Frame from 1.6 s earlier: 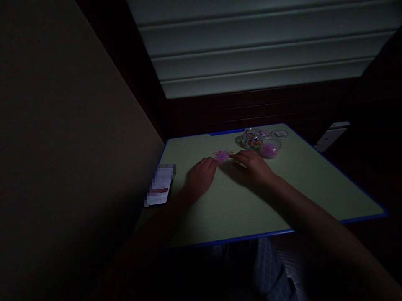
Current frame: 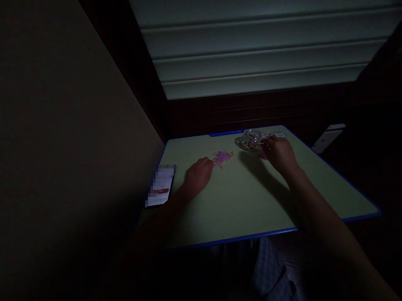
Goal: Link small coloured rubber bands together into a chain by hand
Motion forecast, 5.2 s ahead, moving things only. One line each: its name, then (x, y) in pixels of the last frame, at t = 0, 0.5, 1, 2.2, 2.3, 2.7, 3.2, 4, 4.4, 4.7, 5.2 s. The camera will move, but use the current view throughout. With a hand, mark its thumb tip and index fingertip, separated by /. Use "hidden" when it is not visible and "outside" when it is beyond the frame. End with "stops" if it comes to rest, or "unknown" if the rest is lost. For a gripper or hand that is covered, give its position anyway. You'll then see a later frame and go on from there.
small pink rubber band: hidden hidden hidden hidden hidden hidden hidden (224, 169) (224, 169) (227, 167) (267, 142)
small pink rubber band: hidden hidden hidden (248, 149) (262, 143) (274, 144) hidden hidden hidden hidden hidden
left hand: (212, 166)/(213, 167) (214, 167)/(213, 170) (210, 166)/(212, 167) (220, 170)/(222, 168) (219, 170)/(221, 168) (218, 170)/(221, 168) (219, 171)/(219, 171) (216, 168)/(218, 166) (219, 170)/(222, 167) (222, 172)/(224, 169) (221, 171)/(223, 170)
right hand: (264, 145)/(261, 143) (254, 151)/(251, 150) (251, 153)/(249, 151) (252, 151)/(250, 152) (264, 144)/(263, 145) (276, 144)/(276, 145) (262, 146)/(260, 147) (250, 152)/(247, 152) (231, 171)/(230, 168) (231, 171)/(229, 172) (268, 142)/(265, 144)

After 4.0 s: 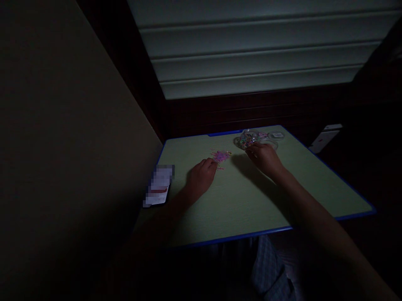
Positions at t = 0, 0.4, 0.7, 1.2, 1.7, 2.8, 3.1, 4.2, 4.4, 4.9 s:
small pink rubber band: (221, 169) (221, 169) (225, 167) (264, 143) hidden hidden hidden hidden hidden hidden
right hand: (248, 152)/(245, 152) (229, 171)/(228, 168) (228, 171)/(227, 172) (265, 143)/(263, 144) (272, 142)/(271, 144) (259, 146)/(259, 149) (244, 155)/(241, 152) (271, 143)/(270, 144) (269, 143)/(269, 144) (263, 146)/(262, 147)

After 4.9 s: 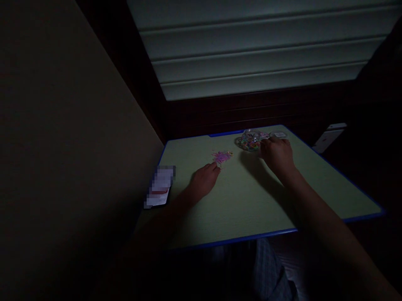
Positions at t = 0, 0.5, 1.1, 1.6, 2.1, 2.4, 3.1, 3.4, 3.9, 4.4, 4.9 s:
small pink rubber band: hidden hidden hidden (225, 163) (232, 162) (266, 141) hidden hidden hidden hidden hidden
small pink rubber band: hidden hidden hidden hidden hidden hidden hidden hidden hidden (229, 165) (236, 159)
right hand: (265, 146)/(264, 146) (259, 147)/(259, 148) (251, 150)/(250, 150) (231, 169)/(227, 166) (236, 166)/(234, 167) (269, 142)/(267, 143) (270, 143)/(267, 141) (266, 144)/(265, 144) (244, 155)/(240, 153) (232, 170)/(229, 169) (242, 162)/(241, 163)

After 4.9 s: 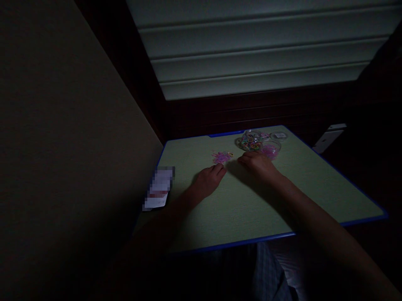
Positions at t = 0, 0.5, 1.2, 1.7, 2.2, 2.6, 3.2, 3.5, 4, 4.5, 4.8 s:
small pink rubber band: (237, 160) (275, 145) hidden hidden hidden hidden hidden hidden hidden hidden hidden
small pink rubber band: hidden hidden hidden hidden hidden (230, 166) (265, 143) (274, 143) hidden hidden hidden
left hand: (220, 174)/(223, 173) (219, 174)/(222, 172) (213, 172)/(214, 172) (211, 173)/(215, 171) (216, 172)/(219, 169) (218, 173)/(221, 172) (216, 172)/(219, 169) (216, 172)/(218, 169) (212, 167)/(212, 166) (210, 168)/(210, 170) (209, 168)/(210, 169)
right hand: (243, 163)/(242, 164) (280, 144)/(280, 147) (274, 144)/(272, 145) (262, 147)/(260, 149) (233, 169)/(229, 165) (232, 171)/(231, 171) (268, 144)/(266, 145) (277, 142)/(275, 142) (263, 146)/(260, 146) (245, 160)/(242, 160) (244, 161)/(241, 160)

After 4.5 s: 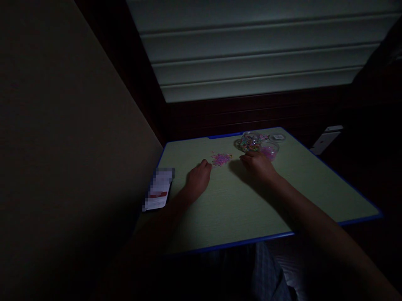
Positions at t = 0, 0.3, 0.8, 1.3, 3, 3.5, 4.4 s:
left hand: (209, 169)/(209, 171) (208, 170)/(209, 170) (211, 171)/(215, 167) (217, 174)/(221, 171) (212, 171)/(214, 170) (212, 171)/(212, 172) (218, 175)/(222, 171)
right hand: (244, 161)/(241, 161) (243, 162)/(240, 161) (238, 164)/(234, 158) (232, 172)/(231, 172) (255, 152)/(251, 150) (251, 155)/(247, 154) (232, 172)/(231, 172)

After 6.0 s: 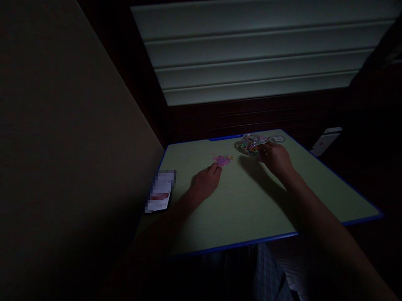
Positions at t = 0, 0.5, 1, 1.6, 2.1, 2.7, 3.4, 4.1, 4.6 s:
small pink rubber band: hidden hidden hidden hidden (227, 165) (230, 167) (272, 146) hidden hidden
left hand: (218, 174)/(220, 172) (216, 168)/(215, 167) (216, 167)/(215, 168) (215, 164)/(217, 164) (224, 168)/(225, 170) (225, 170)/(226, 173) (214, 167)/(216, 168) (218, 171)/(219, 171) (217, 170)/(217, 172)
right hand: (261, 150)/(258, 149) (245, 164)/(243, 165) (244, 164)/(243, 165) (244, 162)/(242, 163) (233, 173)/(229, 168) (236, 172)/(234, 171) (276, 146)/(275, 148) (255, 152)/(251, 150) (251, 155)/(250, 155)

